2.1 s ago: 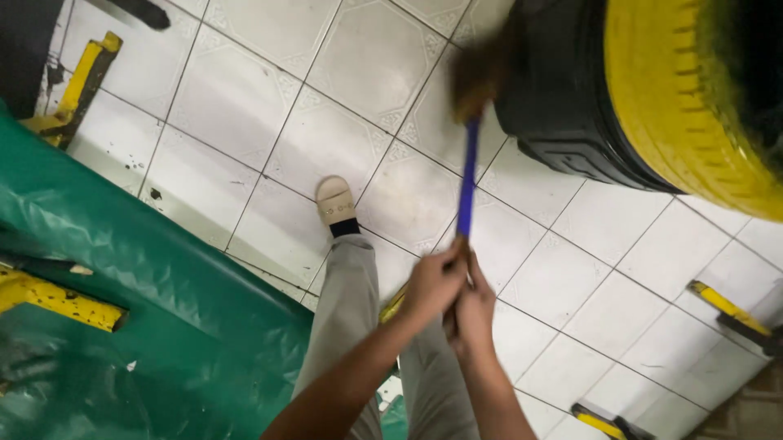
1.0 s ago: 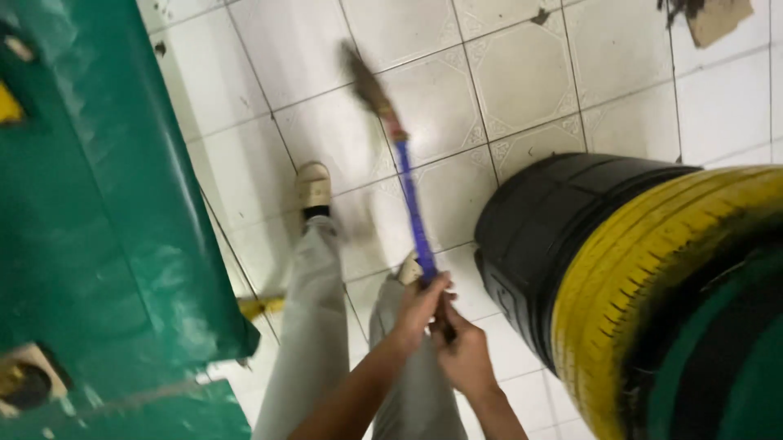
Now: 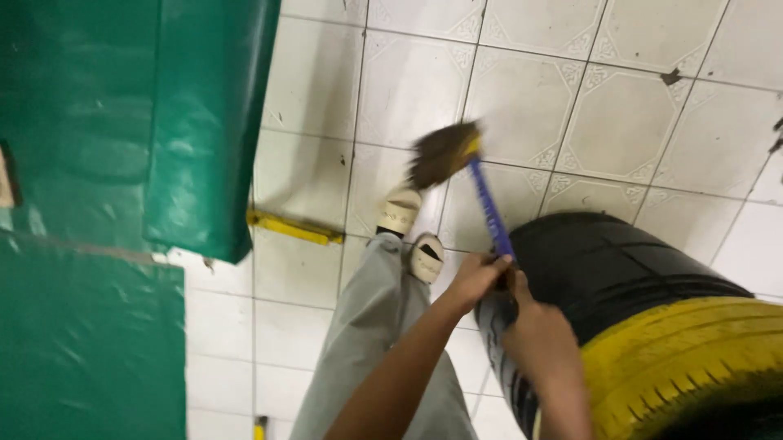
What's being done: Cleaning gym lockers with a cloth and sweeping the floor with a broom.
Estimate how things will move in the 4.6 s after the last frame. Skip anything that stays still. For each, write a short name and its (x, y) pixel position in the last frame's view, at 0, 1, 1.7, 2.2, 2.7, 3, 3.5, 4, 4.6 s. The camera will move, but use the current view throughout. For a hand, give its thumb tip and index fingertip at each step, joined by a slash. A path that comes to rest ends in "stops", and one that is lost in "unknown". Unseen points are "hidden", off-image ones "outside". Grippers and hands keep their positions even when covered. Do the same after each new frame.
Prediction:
broom with blue handle: (486, 202) (409, 245) (446, 299) (359, 365) (210, 381) (282, 340) (405, 353) (440, 305) (485, 286)
left hand: (505, 256)/(503, 262) (450, 312)/(447, 312) (474, 349)/(476, 344) (373, 405)/(384, 403) (243, 400)/(254, 394) (331, 380)/(333, 379) (396, 419)/(401, 407) (457, 345)/(454, 338) (488, 347)/(483, 322)
right hand: (512, 326)/(516, 274) (449, 374)/(452, 328) (462, 399)/(464, 378) outside (249, 431)/(252, 433) (310, 422)/(306, 417) outside/(383, 433) (445, 361)/(441, 358) (479, 357)/(475, 343)

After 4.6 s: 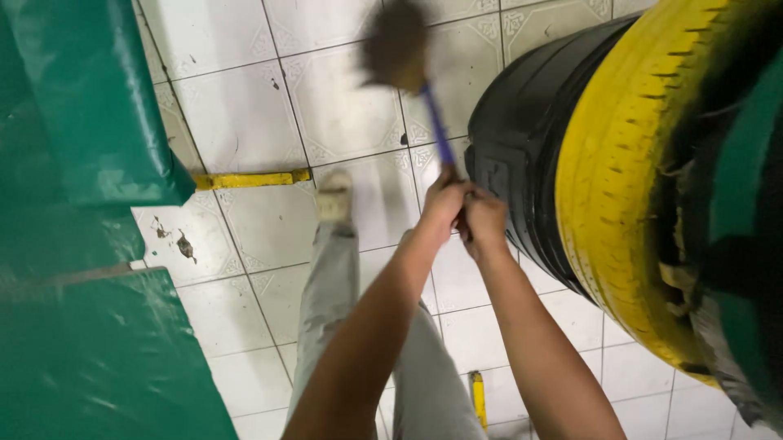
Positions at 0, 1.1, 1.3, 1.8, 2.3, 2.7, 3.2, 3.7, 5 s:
broom with blue handle: (432, 112) outside outside outside outside outside outside outside outside
left hand: (463, 183)/(453, 167) (397, 26)/(401, 15) outside outside outside outside outside outside outside
right hand: (457, 199)/(450, 190) (390, 29)/(402, 4) outside outside outside outside outside outside outside

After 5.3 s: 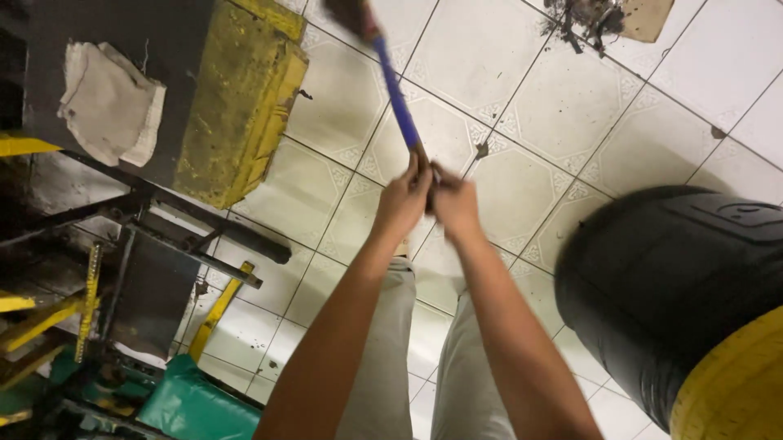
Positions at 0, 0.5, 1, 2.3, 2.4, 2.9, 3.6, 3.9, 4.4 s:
broom with blue handle: (395, 95) (528, 59) outside outside outside (720, 133) outside outside outside
left hand: (434, 171)/(422, 153) (526, 153)/(516, 149) (605, 80)/(581, 85) outside outside (550, 94)/(542, 95) (581, 75)/(570, 76) (703, 106)/(684, 107) outside
right hand: (432, 178)/(432, 164) (515, 161)/(516, 151) (601, 86)/(593, 77) outside outside (586, 202)/(606, 202) (690, 178)/(685, 179) (733, 173)/(729, 174) outside

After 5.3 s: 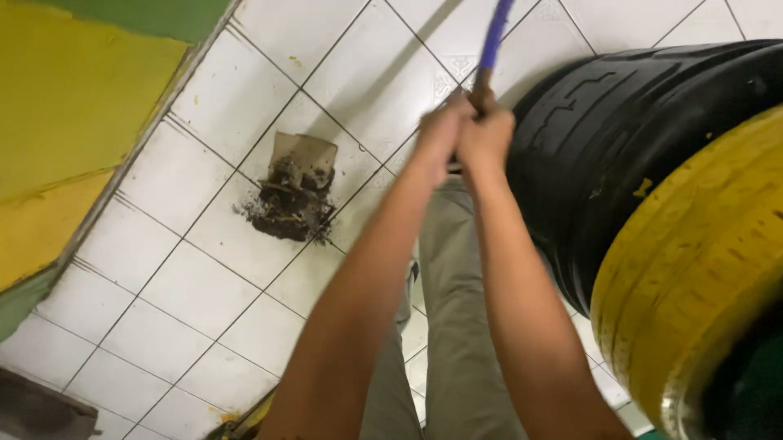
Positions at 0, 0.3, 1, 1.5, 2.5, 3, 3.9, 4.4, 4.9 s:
broom with blue handle: (494, 37) outside outside outside outside (329, 88) (141, 211) (235, 298) (298, 280)
pile of dirt and cardboard scraps: (294, 193) (294, 193) (294, 193) (294, 193) (294, 193) (294, 193) (294, 193) (290, 223) (307, 220)
left hand: (468, 105)/(478, 93) (463, 78)/(467, 71) outside outside outside (385, 196)/(395, 173) (252, 244)/(253, 230) (325, 303)/(327, 288) (364, 324)/(374, 311)
right hand: (462, 105)/(462, 94) (461, 79)/(458, 69) outside outside outside (392, 210)/(393, 176) (232, 281)/(215, 251) (294, 357)/(261, 329) (359, 354)/(362, 342)

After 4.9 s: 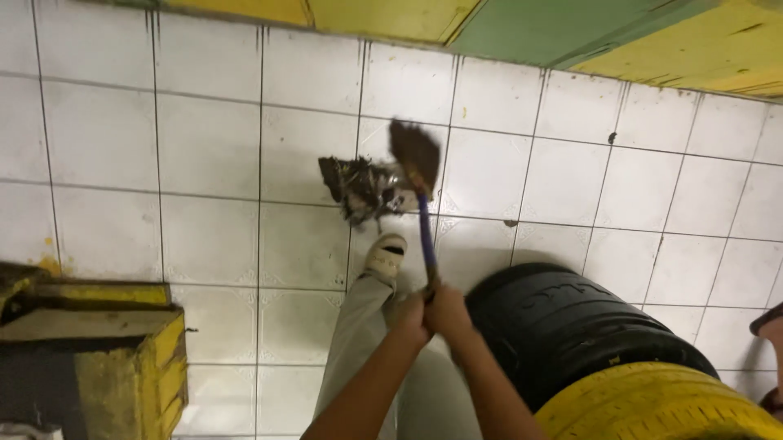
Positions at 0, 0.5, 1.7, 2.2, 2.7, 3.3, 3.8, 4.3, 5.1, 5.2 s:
broom with blue handle: (425, 220) (493, 256) (391, 352) (320, 404) (273, 420) (107, 336) (34, 106) (137, 75) (125, 20) (113, 18)
pile of dirt and cardboard scraps: (369, 188) (364, 173) stops
left hand: (430, 287)/(442, 286) (467, 323)/(477, 325) outside outside outside outside outside outside outside outside
right hand: (431, 301)/(436, 296) (470, 326)/(479, 320) outside outside outside outside outside outside outside outside

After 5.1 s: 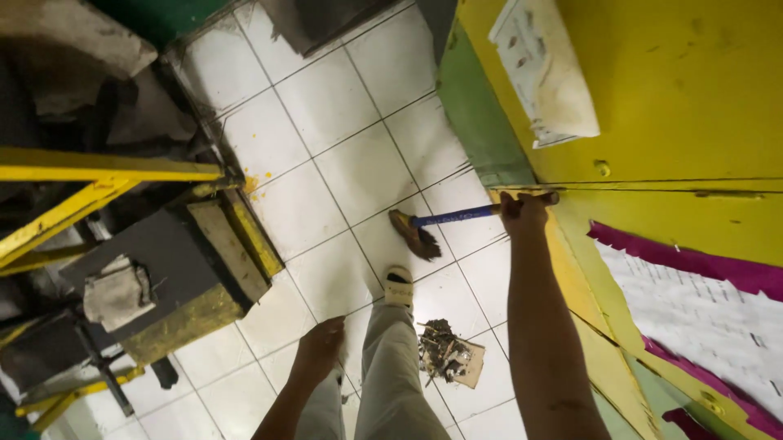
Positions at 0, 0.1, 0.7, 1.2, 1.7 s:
left hand: (340, 332)/(341, 320) (344, 332)/(344, 320) (268, 367)/(265, 346) outside outside
right hand: (522, 195)/(523, 194) (524, 196)/(522, 197) (328, 317)/(332, 302) outside outside

